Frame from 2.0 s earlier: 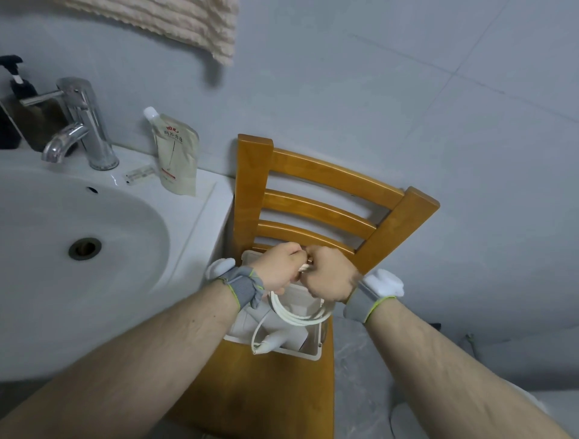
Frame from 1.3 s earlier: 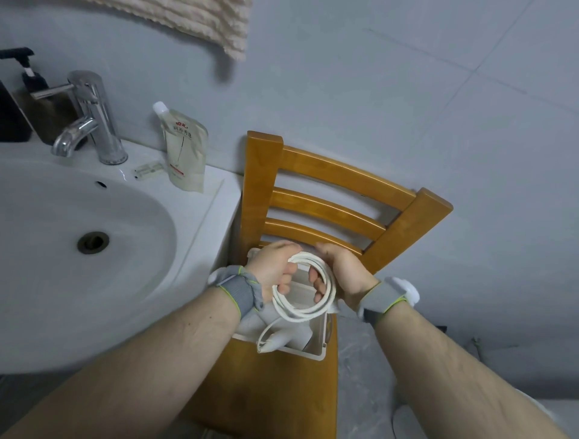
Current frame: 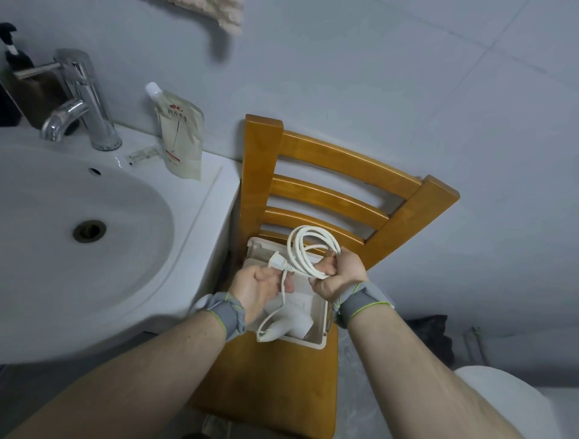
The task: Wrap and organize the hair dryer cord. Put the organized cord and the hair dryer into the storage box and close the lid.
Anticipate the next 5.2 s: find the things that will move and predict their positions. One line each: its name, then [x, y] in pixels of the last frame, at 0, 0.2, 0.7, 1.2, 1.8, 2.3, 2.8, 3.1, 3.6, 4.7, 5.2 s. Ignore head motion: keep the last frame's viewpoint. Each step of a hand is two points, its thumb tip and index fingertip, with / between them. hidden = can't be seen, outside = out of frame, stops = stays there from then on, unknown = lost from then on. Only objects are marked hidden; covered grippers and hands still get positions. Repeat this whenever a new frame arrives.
coiled white power cord: [310, 253] [299, 265] [286, 285] [278, 309] [274, 326] [275, 327] [269, 325] [270, 331] [267, 331] stops
left hand: [270, 272]/[290, 272] [274, 282]/[276, 273] [274, 264]/[280, 273] [266, 240]/[282, 273] [289, 253]/[285, 296] [276, 284]/[276, 297] [266, 287]/[265, 305] [273, 287]/[276, 299] [267, 299]/[270, 310] [269, 340]/[279, 347] [270, 348]/[272, 350]
right hand: [333, 246]/[333, 252] [320, 262]/[320, 265] [323, 282]/[293, 296] [288, 287]/[289, 257] [282, 295]/[279, 254] [285, 304]/[296, 284] [276, 310]/[279, 318] [279, 286]/[274, 317] [289, 295]/[265, 317] unknown

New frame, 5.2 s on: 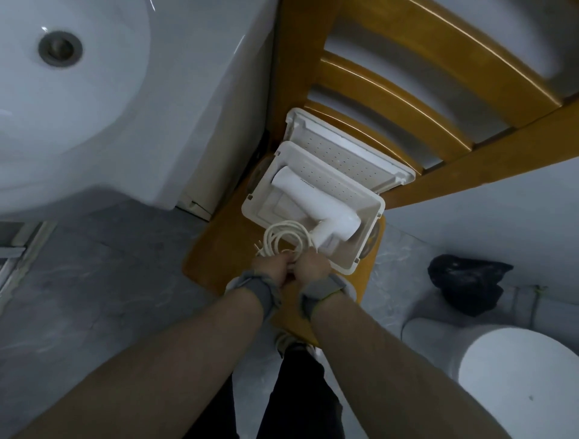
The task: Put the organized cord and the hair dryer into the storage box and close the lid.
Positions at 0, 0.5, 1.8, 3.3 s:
white hair dryer: [320, 207] [316, 201] [410, 235] hidden
coiled white power cord: [287, 242] [286, 245] [315, 132] hidden
left hand: [289, 259]/[292, 261] [288, 251]/[282, 251] [308, 124]/[335, 138] unknown

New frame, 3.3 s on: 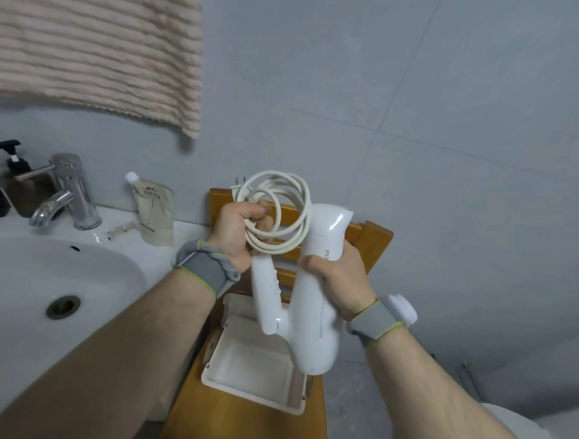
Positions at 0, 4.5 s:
white hair dryer: [315, 291] [269, 355]
coiled white power cord: [273, 211] [251, 364]
left hand: [266, 214]/[265, 216] [257, 374]/[251, 378]
right hand: [296, 262]/[306, 248] [264, 371]/[273, 343]

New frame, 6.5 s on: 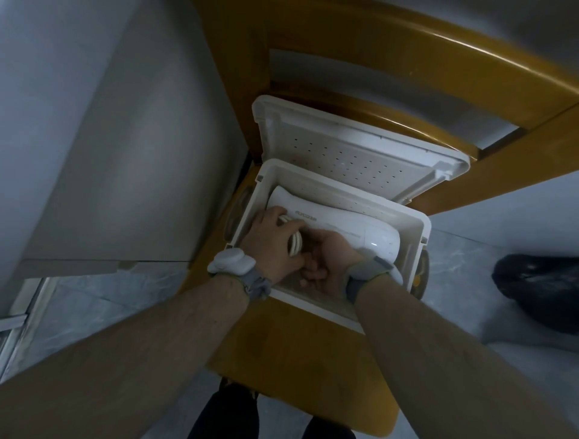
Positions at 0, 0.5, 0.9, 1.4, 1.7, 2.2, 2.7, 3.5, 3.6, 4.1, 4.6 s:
white hair dryer: [339, 228] [334, 229] [329, 230] [330, 232] [329, 230] [326, 235] [326, 233] [337, 246] stops
coiled white power cord: [291, 239] [290, 243] [295, 254] [295, 256] [294, 256] [270, 258] [270, 257] [275, 286] [273, 281] stops
white perforated box lid: [356, 154] [356, 154] [356, 154] [356, 154] [356, 154] [356, 154] [356, 154] [356, 154] [356, 154] [361, 155] [343, 184]
left hand: [303, 257]/[302, 221] [300, 255]/[294, 231] [295, 259]/[291, 236] [297, 260]/[294, 240] [303, 269]/[292, 239] [259, 276]/[254, 240] [244, 258]/[224, 246] [289, 235]/[274, 188] [302, 220]/[292, 180] [354, 164]/[337, 137] [336, 186]/[324, 165]
right hand: [306, 230]/[289, 247] [307, 237]/[290, 252] [302, 249]/[299, 261] [301, 260]/[311, 267] [302, 268]/[313, 265] [323, 270]/[323, 252] [294, 245]/[293, 242] [370, 234]/[366, 244] [389, 230]/[386, 245] [412, 176]/[417, 148] [396, 172]/[393, 184]

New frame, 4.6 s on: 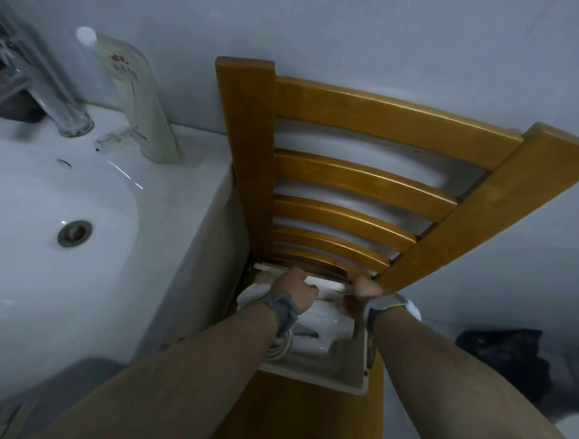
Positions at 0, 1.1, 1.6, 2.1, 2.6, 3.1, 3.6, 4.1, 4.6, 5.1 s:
white perforated box lid: [317, 281] [308, 318] [308, 327] [304, 326] [307, 326] [308, 326] [306, 329] [305, 326] [305, 313] [310, 302]
white plastic storage box: [313, 340] [313, 340] [313, 340] [298, 364] [300, 364] [300, 366] [300, 366] [301, 368] [300, 355] [306, 345]
left hand: [311, 286]/[304, 273] [255, 325]/[250, 318] [246, 342]/[232, 327] [240, 315]/[240, 324] [247, 310]/[240, 319] [267, 325]/[256, 306] [299, 355]/[296, 314] [312, 377]/[296, 316] [275, 348]/[297, 305] [291, 345]/[302, 296]
right hand: [345, 275]/[345, 281] [355, 362]/[364, 365] [354, 382]/[371, 366] [324, 361]/[335, 323] [290, 351]/[313, 317] [294, 354]/[315, 316] [346, 349]/[361, 351] [323, 369]/[361, 341] [340, 359]/[362, 332] [339, 346]/[364, 324]

